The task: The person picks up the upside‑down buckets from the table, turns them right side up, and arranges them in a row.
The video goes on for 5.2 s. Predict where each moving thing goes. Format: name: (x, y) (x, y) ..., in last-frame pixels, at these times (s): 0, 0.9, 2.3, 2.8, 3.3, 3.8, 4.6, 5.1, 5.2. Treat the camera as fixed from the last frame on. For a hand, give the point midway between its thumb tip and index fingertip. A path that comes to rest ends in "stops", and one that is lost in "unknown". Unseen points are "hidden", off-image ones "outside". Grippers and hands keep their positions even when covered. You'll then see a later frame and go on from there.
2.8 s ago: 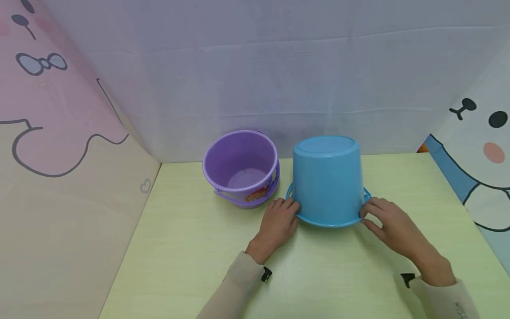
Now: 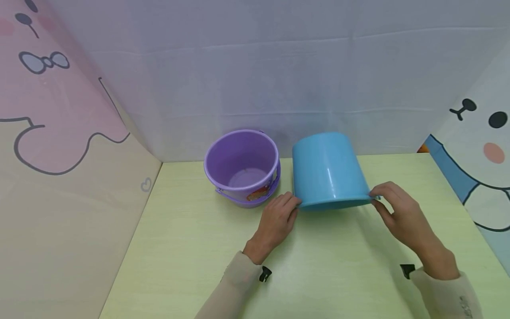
blue plastic bucket: (329, 174) (330, 182) (332, 182) (331, 182) (332, 184) (335, 189) stops

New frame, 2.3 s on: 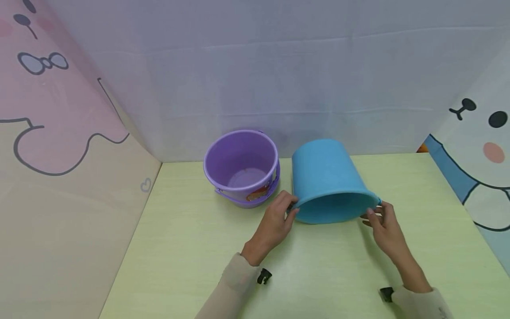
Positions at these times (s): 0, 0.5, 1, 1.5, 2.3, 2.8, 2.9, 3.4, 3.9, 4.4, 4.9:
left hand: (298, 207) (295, 206) (296, 205) (296, 203) (295, 202) (295, 198) (294, 197) (291, 193) (290, 189) (293, 187) (292, 181)
right hand: (371, 205) (365, 207) (369, 206) (373, 203) (372, 203) (378, 197) (377, 197) (374, 193) (371, 188) (374, 181) (372, 175)

